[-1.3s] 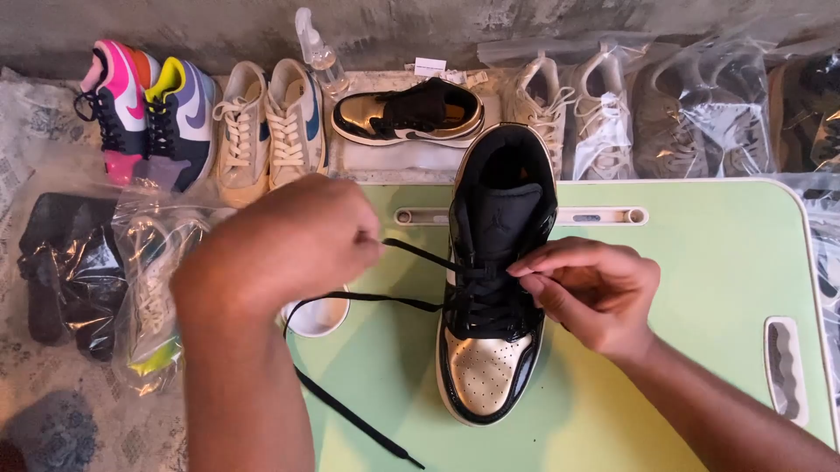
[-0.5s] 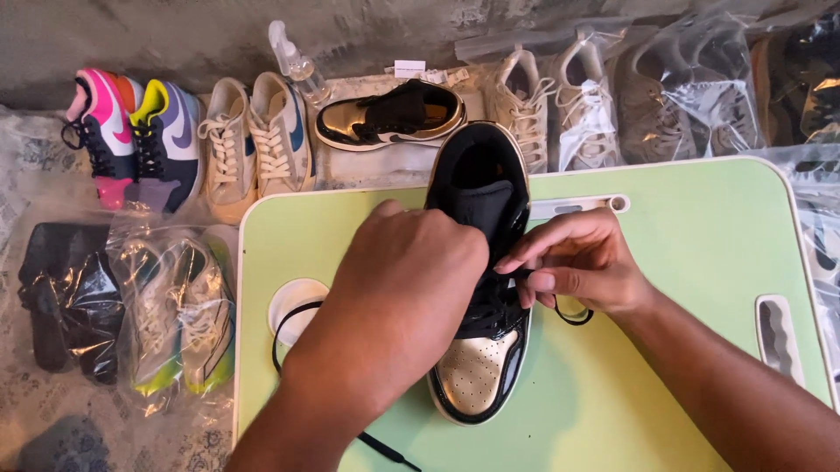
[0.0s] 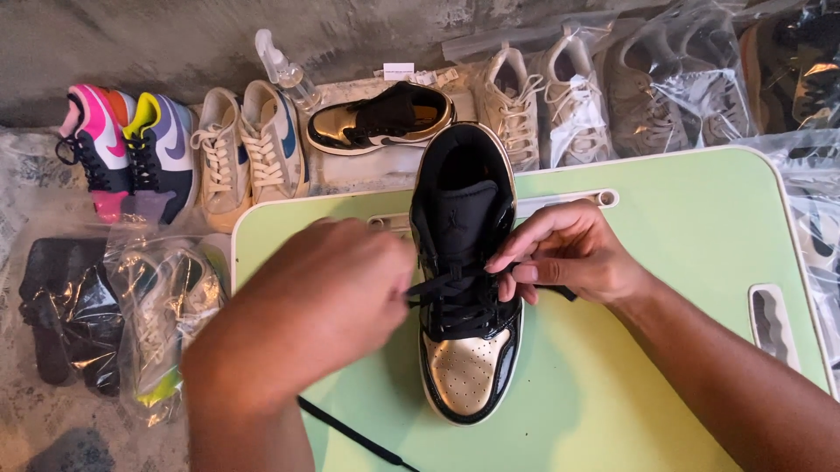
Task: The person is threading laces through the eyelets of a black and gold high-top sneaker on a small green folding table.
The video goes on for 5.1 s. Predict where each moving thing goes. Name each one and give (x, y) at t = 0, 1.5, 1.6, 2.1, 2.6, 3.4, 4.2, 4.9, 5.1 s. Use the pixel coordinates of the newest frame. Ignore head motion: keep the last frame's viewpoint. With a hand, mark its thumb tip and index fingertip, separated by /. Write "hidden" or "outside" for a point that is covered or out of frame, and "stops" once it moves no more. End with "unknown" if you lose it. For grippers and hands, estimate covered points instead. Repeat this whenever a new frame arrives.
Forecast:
left hand: (373, 296)/(371, 319) (418, 269)/(439, 292) (418, 274)/(420, 292) (281, 281)/(298, 296) (436, 294)/(403, 289) (494, 284)/(483, 279) (483, 276)/(465, 298) (443, 289)/(426, 282) (439, 285)/(422, 267)
right hand: (521, 277)/(510, 257) (513, 292)/(512, 275) (519, 293)/(516, 271) (522, 299)/(512, 278) (529, 320)/(493, 273) (535, 296)/(504, 271) (489, 295)/(480, 268) (485, 312)/(475, 290) (486, 316)/(483, 298)

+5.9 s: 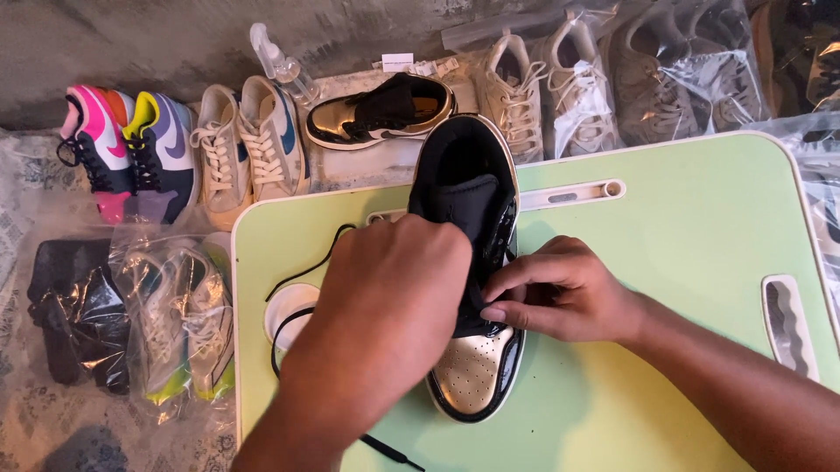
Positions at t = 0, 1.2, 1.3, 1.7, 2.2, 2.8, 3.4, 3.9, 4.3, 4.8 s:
black shoelace: (472, 294) (458, 290) (458, 290) (458, 290) (458, 290) (458, 290) (454, 287) (459, 288) (457, 289) (466, 290)
left hand: (421, 274)/(428, 287) (430, 214)/(413, 147) (456, 210)/(451, 175) (485, 207)/(463, 216) (488, 213)/(457, 216) (431, 265)/(383, 244) (407, 285)/(377, 281) (432, 283)/(402, 280) (409, 283)/(410, 296) (416, 261)/(425, 284)
right hand: (489, 316)/(487, 300) (512, 271)/(515, 251) (518, 264)/(518, 245) (516, 255)/(529, 245) (516, 252)/(528, 233) (514, 258)/(529, 220) stops

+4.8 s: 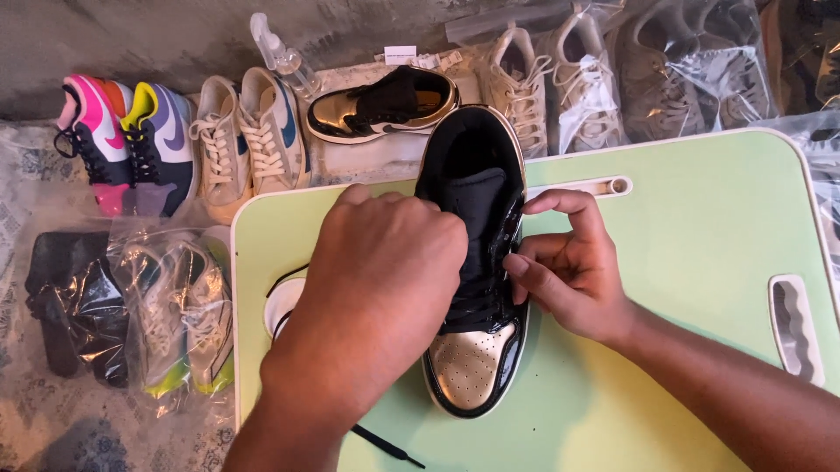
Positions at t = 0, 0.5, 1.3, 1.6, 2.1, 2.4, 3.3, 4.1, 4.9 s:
black shoelace: (470, 288) (466, 287) (478, 294) (472, 281) (495, 298) (500, 297) (506, 302) (486, 303) (477, 305)
left hand: (419, 259)/(428, 282) (426, 271)/(418, 284) (425, 294)/(443, 310) (484, 343)/(480, 337) (460, 273)/(471, 274) (496, 278)/(469, 284) (516, 272)/(479, 265) (436, 329)/(414, 336) (437, 323)/(424, 337)
right hand: (514, 260)/(533, 217) (512, 261)/(530, 218) (521, 272)/(536, 231) (495, 348)/(502, 268) (511, 282)/(502, 266) (534, 255)/(523, 245) (542, 258)/(516, 238) (544, 220)/(520, 238) (487, 319)/(487, 300)

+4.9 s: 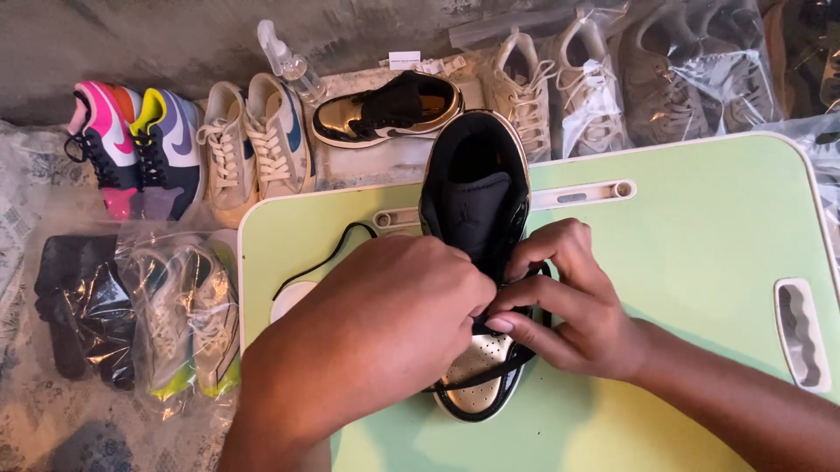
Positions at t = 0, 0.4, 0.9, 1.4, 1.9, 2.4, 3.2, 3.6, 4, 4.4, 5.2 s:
black shoelace: (486, 307) (467, 301) (473, 308) (466, 302) (486, 306) (466, 302) (477, 298) stops
left hand: (446, 324)/(433, 338) (367, 295)/(359, 327) (481, 355)/(454, 320) (343, 311)/(328, 311) (482, 338)/(465, 323) (389, 317)/(376, 346) (472, 309)/(479, 326) (419, 277)/(401, 299) (422, 288)/(413, 294) (425, 287)/(418, 294) (415, 264)/(432, 289)
right hand: (496, 321)/(496, 302) (500, 310)/(507, 299) (527, 305)/(526, 301) (514, 315)/(517, 315) (513, 315)/(520, 311) (503, 312)/(511, 304) (507, 306)/(512, 296) (528, 274)/(524, 278) (549, 250)/(546, 254) (549, 220)/(555, 198) (487, 267)/(498, 231)

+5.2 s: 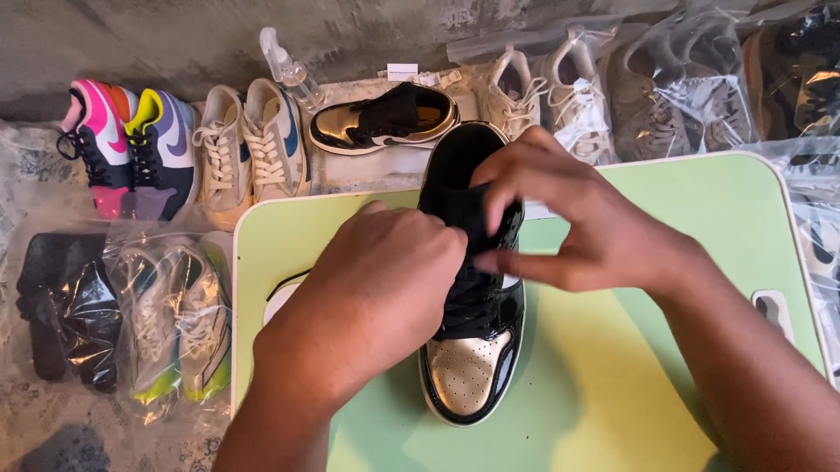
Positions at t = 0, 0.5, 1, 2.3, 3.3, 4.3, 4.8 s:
black shoelace: (467, 294) (467, 293) (471, 288) (469, 288) (467, 290) (469, 291) (486, 282)
left hand: (410, 266)/(426, 290) (450, 265)/(445, 256) (452, 287)/(448, 208) (448, 284)/(442, 222) (437, 283)/(442, 218) (433, 284)/(445, 218) (435, 293)/(439, 223)
right hand: (480, 269)/(492, 234) (470, 279)/(478, 259) (514, 280)/(521, 276) (483, 275)/(495, 270) (481, 283)/(493, 268) (510, 292)/(538, 279) (602, 263)/(636, 266)

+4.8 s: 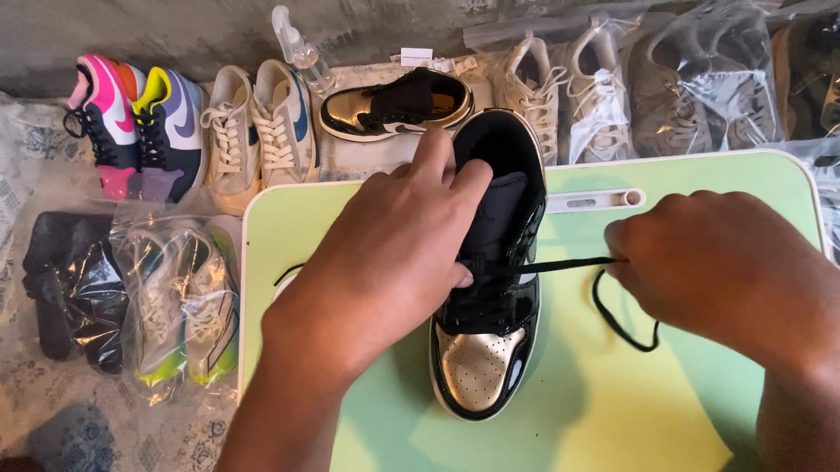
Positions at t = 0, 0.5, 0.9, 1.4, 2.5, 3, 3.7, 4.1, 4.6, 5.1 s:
black shoelace: (499, 278) (486, 290) (491, 291) (502, 287) (501, 278) (490, 283) (489, 283) (491, 283) (496, 278) (487, 281)
left hand: (450, 288)/(458, 216) (464, 301)/(428, 283) (446, 292)/(421, 291) (492, 289)/(470, 282) (486, 230)/(495, 215) (482, 210)/(463, 210) (481, 214)/(465, 213) (483, 211)/(467, 211) (484, 209)/(463, 214) (485, 214)/(477, 205)
right hand: (621, 262)/(657, 267) (515, 286)/(553, 279) (527, 286)/(551, 284) (517, 279)/(539, 271) (585, 276)/(621, 244) (540, 268)/(568, 278) (556, 262)/(586, 278) (537, 288)/(576, 259) (547, 258)/(570, 224) (518, 275)/(531, 271)

